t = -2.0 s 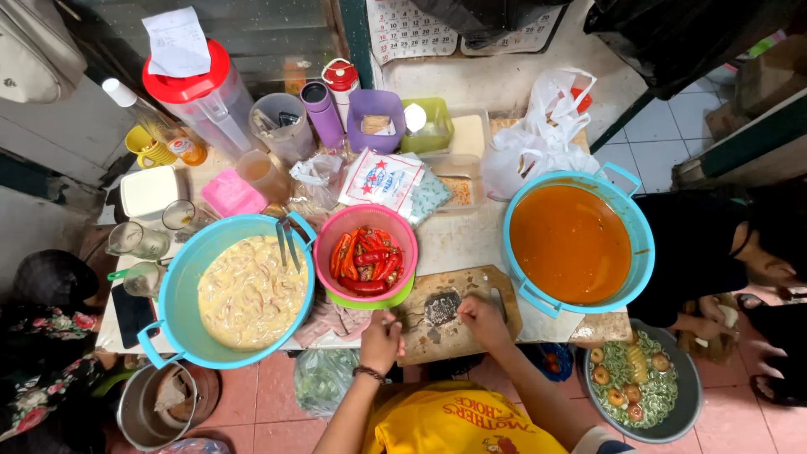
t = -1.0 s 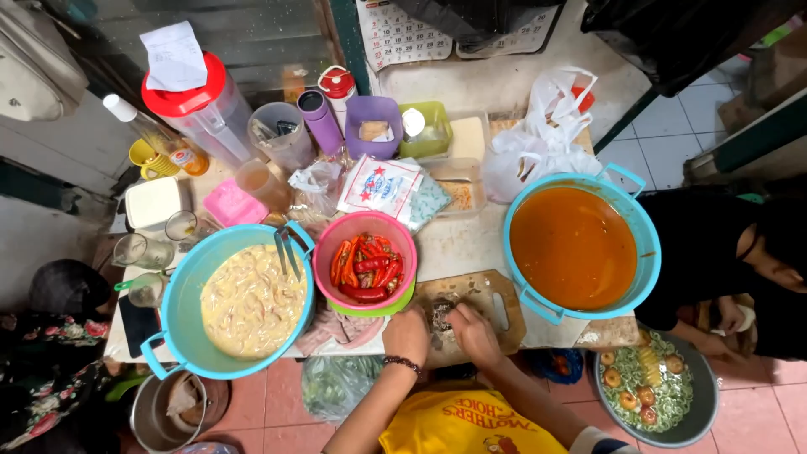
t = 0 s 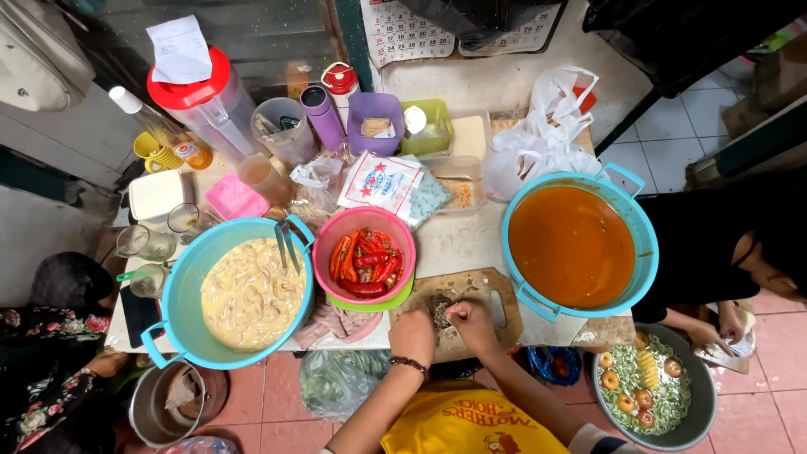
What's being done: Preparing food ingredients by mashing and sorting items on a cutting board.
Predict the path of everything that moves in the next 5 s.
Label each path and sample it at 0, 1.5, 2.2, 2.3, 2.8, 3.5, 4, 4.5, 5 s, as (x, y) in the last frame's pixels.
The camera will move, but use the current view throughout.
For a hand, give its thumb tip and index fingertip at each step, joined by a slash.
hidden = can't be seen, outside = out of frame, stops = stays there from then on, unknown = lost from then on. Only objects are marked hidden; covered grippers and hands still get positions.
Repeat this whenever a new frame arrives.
right hand: (448, 314)/(447, 312) (448, 316)/(447, 313) (450, 314)/(449, 312) (450, 314)/(448, 312) (403, 267)/(403, 267) (427, 273)/(420, 269) (447, 314)/(446, 312) (445, 309)/(444, 306) (446, 318)/(446, 315)

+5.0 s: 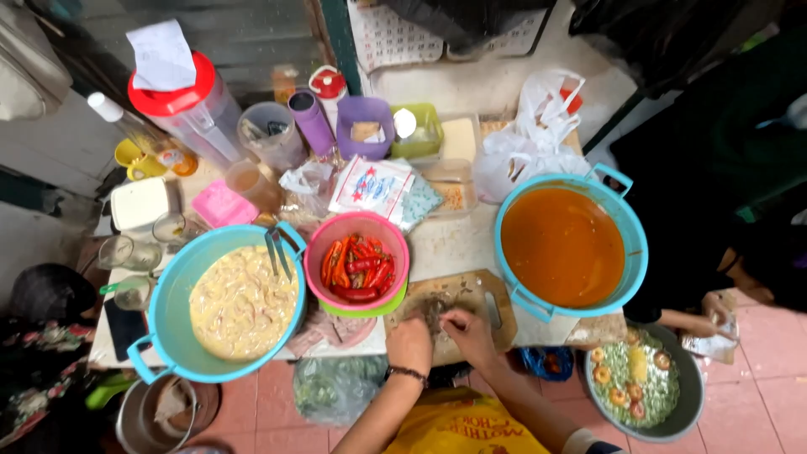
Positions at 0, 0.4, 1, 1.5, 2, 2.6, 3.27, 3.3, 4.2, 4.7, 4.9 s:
right hand: (442, 321)/(442, 319) (446, 321)/(445, 317) (440, 310)/(438, 307) (441, 317)/(440, 314) (444, 320)/(443, 316) (442, 314)/(441, 310) (436, 314)/(433, 303) (436, 313)/(433, 302) (442, 317)/(441, 313) (448, 321)/(448, 318) (444, 316)/(444, 309)

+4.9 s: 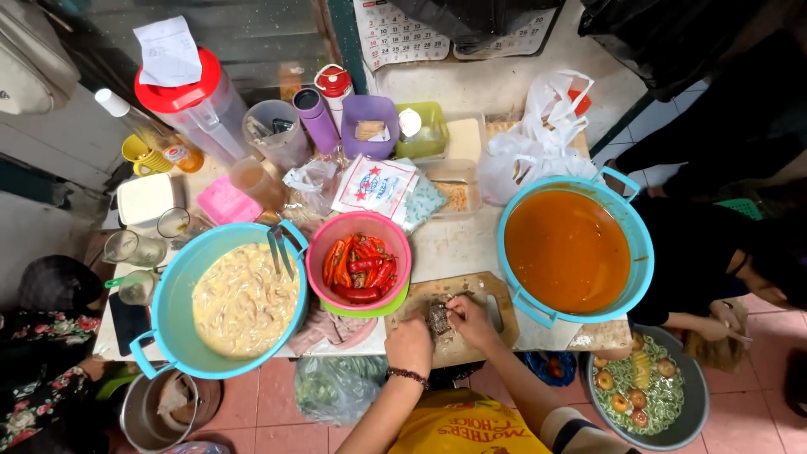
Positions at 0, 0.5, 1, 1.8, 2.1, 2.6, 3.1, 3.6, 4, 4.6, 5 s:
right hand: (448, 315)/(449, 308) (444, 321)/(443, 314) (455, 300)/(453, 288) (446, 319)/(445, 316) (446, 314)/(445, 312) (447, 322)/(446, 317) (445, 322)/(444, 319) (445, 318)/(444, 317) stops

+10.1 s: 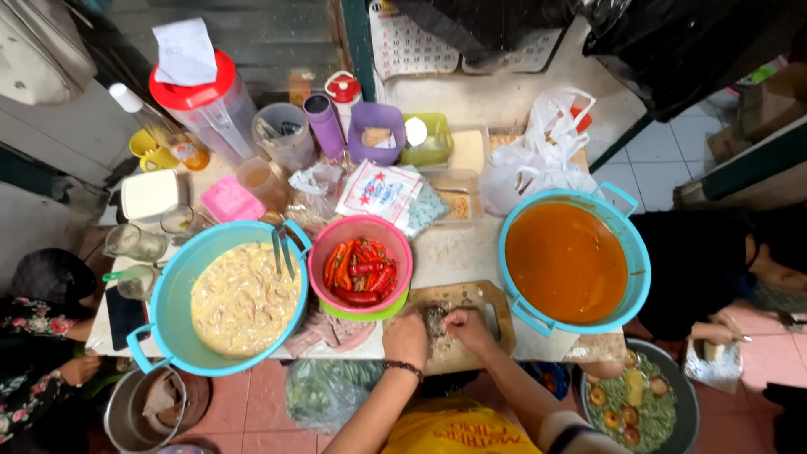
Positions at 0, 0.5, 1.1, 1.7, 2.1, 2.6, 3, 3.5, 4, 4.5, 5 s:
left hand: (413, 320)/(414, 327) (411, 321)/(412, 328) (405, 335)/(409, 340) (402, 341)/(406, 343) (428, 337)/(429, 342) (426, 330)/(428, 335) (424, 330)/(426, 333) (421, 326)/(422, 329) stops
right hand: (445, 323)/(443, 322) (444, 327)/(444, 326) (435, 293)/(433, 293) (360, 277)/(358, 271) (458, 325)/(458, 315) (458, 332)/(456, 326) (454, 328)/(454, 324) (466, 323)/(468, 321) (453, 321)/(456, 319) (450, 323)/(454, 321) (446, 319)/(450, 321)

